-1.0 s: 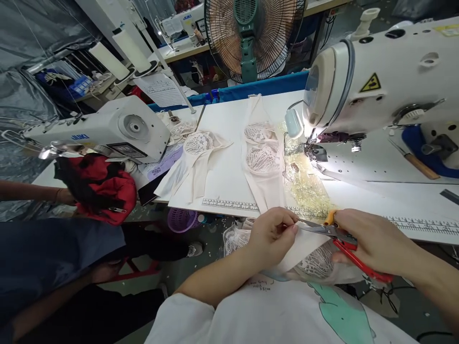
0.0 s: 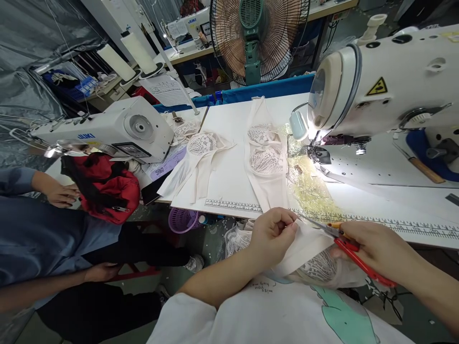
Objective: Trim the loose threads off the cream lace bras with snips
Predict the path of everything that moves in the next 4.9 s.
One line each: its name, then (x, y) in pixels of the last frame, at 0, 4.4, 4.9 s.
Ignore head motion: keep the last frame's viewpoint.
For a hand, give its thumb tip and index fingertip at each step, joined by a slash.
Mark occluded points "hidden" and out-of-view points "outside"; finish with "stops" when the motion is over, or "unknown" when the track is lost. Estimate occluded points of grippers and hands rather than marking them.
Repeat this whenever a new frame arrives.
cream lace bra: (312, 256) (271, 287) (281, 306)
left hand: (301, 227)/(291, 232) (238, 286)/(259, 264) (259, 338)/(272, 326)

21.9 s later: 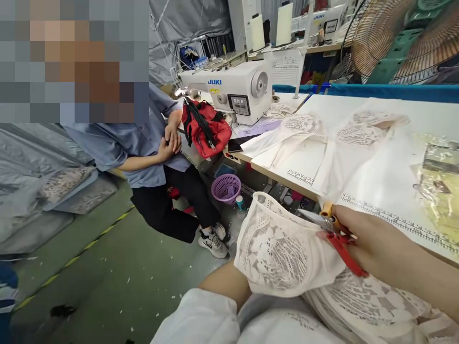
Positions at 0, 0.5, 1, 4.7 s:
red and yellow handled scissors: (334, 231) (335, 282) hidden (386, 242)
cream lace bra: hidden (304, 268) (331, 267) (333, 263)
right hand: (331, 234)/(344, 238) (357, 290)/(347, 286) unknown

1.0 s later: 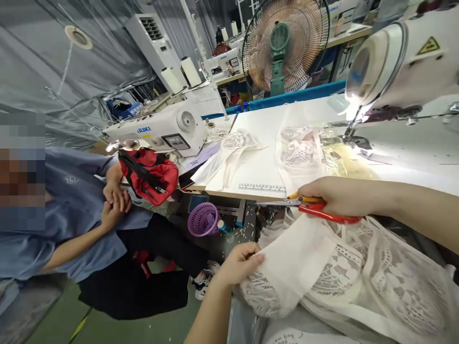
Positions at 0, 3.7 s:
cream lace bra: (298, 268) (281, 275)
left hand: (264, 256)/(254, 267) (263, 238)/(261, 248)

